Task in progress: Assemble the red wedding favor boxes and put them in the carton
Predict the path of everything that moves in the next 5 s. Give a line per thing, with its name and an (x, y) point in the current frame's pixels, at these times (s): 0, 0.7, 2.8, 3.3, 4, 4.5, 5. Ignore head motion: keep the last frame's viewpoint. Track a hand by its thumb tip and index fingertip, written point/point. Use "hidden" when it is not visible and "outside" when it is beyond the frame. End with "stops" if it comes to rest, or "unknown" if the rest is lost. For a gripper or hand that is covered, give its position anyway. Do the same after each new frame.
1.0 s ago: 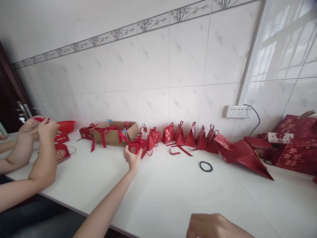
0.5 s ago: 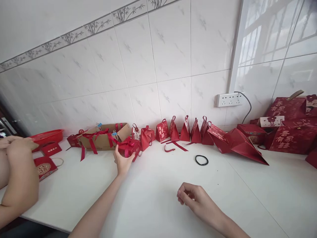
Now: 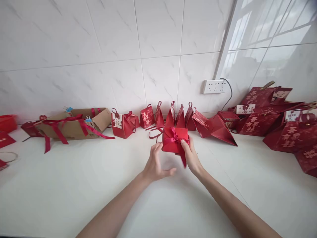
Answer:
red favor box with satin ribbon bow: (175, 140) (174, 148) hidden hidden (169, 159) (170, 159) (168, 161)
left hand: (176, 165)/(161, 142) (167, 153)/(162, 152) unknown
right hand: (181, 139)/(182, 133) (180, 145)/(184, 146) unknown

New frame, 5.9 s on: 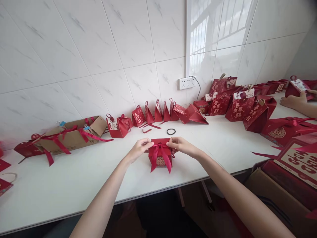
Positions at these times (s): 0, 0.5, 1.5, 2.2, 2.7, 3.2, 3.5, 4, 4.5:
red favor box with satin ribbon bow: (160, 153) (161, 154) (165, 157) (165, 158) (165, 157) (166, 157) (166, 155) (164, 159) (167, 161)
left hand: (156, 142)/(150, 148) (157, 141)/(151, 147) (161, 149)/(157, 147) (159, 148)/(159, 143) (160, 146)/(158, 149) (162, 147)/(156, 152) (161, 143)/(155, 151) (160, 147)/(153, 155) (159, 151)/(154, 160)
right hand: (164, 143)/(171, 146) (165, 143)/(171, 148) (170, 145)/(176, 150) (170, 145)/(176, 151) (171, 145)/(177, 151) (171, 145)/(176, 151) (170, 144)/(175, 149) (171, 149)/(177, 154) (172, 150)/(179, 156)

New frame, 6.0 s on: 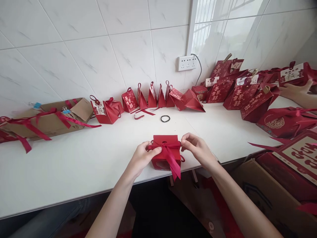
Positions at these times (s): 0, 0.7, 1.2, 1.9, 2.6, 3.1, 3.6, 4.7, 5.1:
red favor box with satin ribbon bow: (166, 152) (180, 160) (197, 159) (203, 161) (212, 160) (234, 157) (247, 161) (252, 173) (250, 170)
left hand: (162, 145)/(155, 150) (165, 156)/(164, 153) (174, 152)/(172, 160) (177, 149)/(177, 159) (197, 155)/(200, 156) (224, 149)/(231, 154) (235, 145)/(227, 153) (216, 153)/(226, 166) (215, 143)/(207, 152)
right hand: (178, 143)/(181, 144) (187, 178)/(194, 141) (203, 180)/(219, 144) (207, 181)/(225, 143) (216, 180)/(237, 145) (234, 177)/(265, 142) (247, 185)/(290, 146) (250, 200)/(298, 155) (257, 198)/(313, 154)

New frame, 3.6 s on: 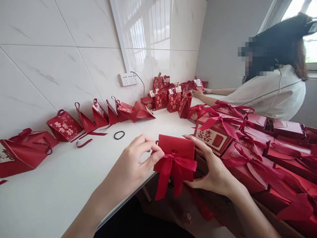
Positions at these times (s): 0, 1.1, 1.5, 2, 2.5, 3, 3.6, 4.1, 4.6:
red favor box with satin ribbon bow: (175, 158) (178, 168) (181, 164) (181, 164) (185, 160) (213, 161) (237, 177) (231, 179) (298, 182)
left hand: (162, 150)/(161, 159) (153, 162)/(158, 173) (147, 155)/(147, 165) (162, 160)/(160, 165) unknown
right hand: (185, 175)/(191, 138) (188, 188)/(194, 142) (191, 183)/(199, 140) (193, 190)/(200, 140) (198, 189)/(200, 141) (220, 194)/(244, 137) (245, 204)/(292, 152) (247, 212)/(281, 153) (308, 212)/outside

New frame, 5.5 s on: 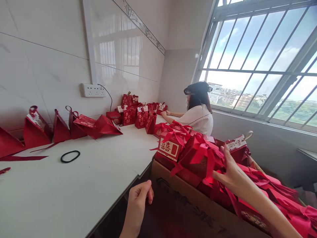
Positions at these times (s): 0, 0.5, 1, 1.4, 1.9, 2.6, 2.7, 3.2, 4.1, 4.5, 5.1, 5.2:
red favor box with satin ribbon bow: hidden hidden (211, 155) (197, 143) hidden hidden hidden hidden hidden hidden hidden hidden
red triangular favor box with white couple card: outside outside outside outside outside outside hidden hidden (36, 188) (40, 188) (42, 188) (43, 188)
left hand: (153, 179)/(151, 203) (147, 183)/(150, 208) (159, 185)/(159, 214) (161, 188)/(159, 216) (127, 169)/(123, 192) outside outside unknown

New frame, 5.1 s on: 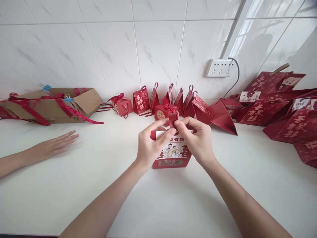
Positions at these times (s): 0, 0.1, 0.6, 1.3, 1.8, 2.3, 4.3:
red triangular favor box with white couple card: (171, 149) (173, 151) (179, 152) (183, 155) (183, 155) (182, 157) (173, 133)
left hand: (174, 129)/(171, 124) (174, 128)/(174, 128) (173, 126)/(172, 134) (175, 130)/(171, 135) (175, 131)/(171, 137) (172, 133)/(169, 135) (156, 128)/(168, 133)
right hand: (175, 121)/(176, 132) (178, 121)/(179, 134) (177, 132)/(177, 132) (179, 131)/(176, 132) (177, 124)/(178, 134) (178, 132)/(180, 129) (192, 126)/(186, 131)

